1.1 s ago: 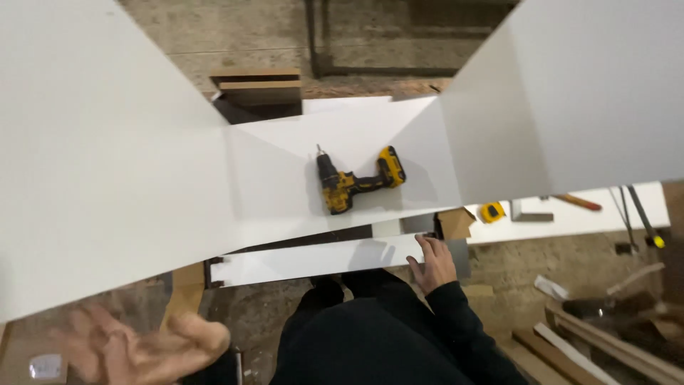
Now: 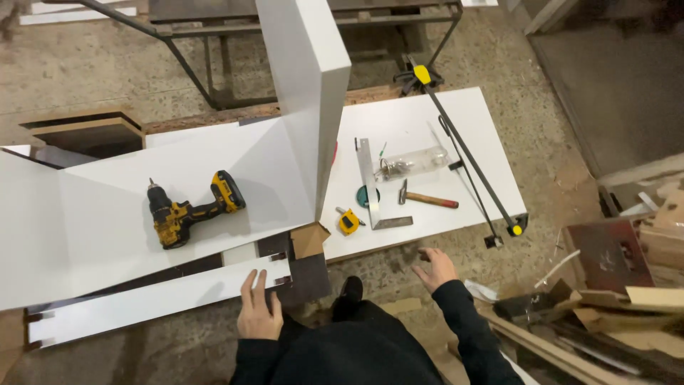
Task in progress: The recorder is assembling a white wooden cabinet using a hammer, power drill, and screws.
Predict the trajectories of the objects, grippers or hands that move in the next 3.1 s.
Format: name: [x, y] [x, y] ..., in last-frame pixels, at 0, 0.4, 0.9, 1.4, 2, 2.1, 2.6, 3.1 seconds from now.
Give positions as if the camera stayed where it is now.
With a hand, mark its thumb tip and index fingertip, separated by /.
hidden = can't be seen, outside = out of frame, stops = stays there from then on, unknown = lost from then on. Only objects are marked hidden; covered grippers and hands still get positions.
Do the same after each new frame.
left hand: [272, 292]/[262, 271] [262, 272]/[250, 253] [167, 299]/[159, 278] [112, 332]/[97, 316] [111, 342]/[101, 322] [93, 339]/[87, 320] outside [4, 381]/outside
right hand: [413, 264]/[421, 248] [391, 255]/[395, 242] [308, 264]/[316, 247] [236, 269]/[240, 249] [210, 283]/[209, 265] [209, 282]/[210, 265] [162, 319]/[168, 296] [125, 302]/[126, 280]

